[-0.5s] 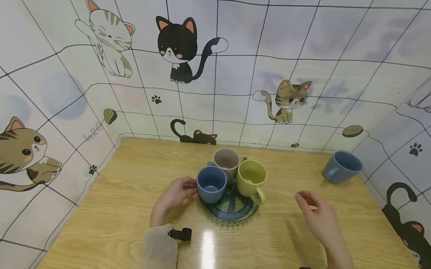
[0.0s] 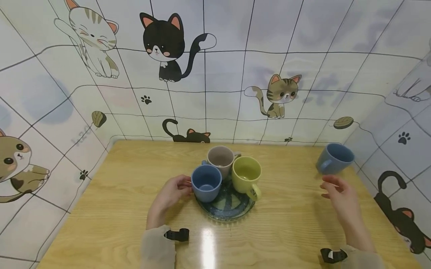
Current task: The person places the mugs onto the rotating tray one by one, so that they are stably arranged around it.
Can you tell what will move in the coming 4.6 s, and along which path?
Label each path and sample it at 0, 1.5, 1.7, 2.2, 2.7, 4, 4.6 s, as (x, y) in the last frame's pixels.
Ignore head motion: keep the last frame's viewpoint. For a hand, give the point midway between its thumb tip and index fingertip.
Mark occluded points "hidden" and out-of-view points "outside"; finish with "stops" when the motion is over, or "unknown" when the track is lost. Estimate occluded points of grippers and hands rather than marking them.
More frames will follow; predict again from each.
large blue mug: (335, 158) (335, 159) (333, 159) (335, 157) (332, 155) (329, 154) (318, 159)
right hand: (325, 179) (326, 168) (326, 168) (327, 166) (324, 163) (321, 170) (311, 182)

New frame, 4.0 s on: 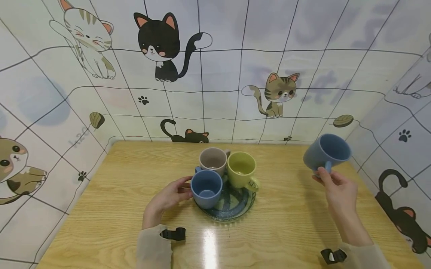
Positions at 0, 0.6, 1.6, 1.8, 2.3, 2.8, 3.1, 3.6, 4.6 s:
large blue mug: (327, 153) (315, 159) (280, 173) (275, 176) (264, 181) (251, 191) (247, 191) (242, 192) (241, 191)
right hand: (320, 169) (309, 182) (280, 202) (275, 205) (265, 214) (251, 218) (245, 216) (233, 218) (225, 217)

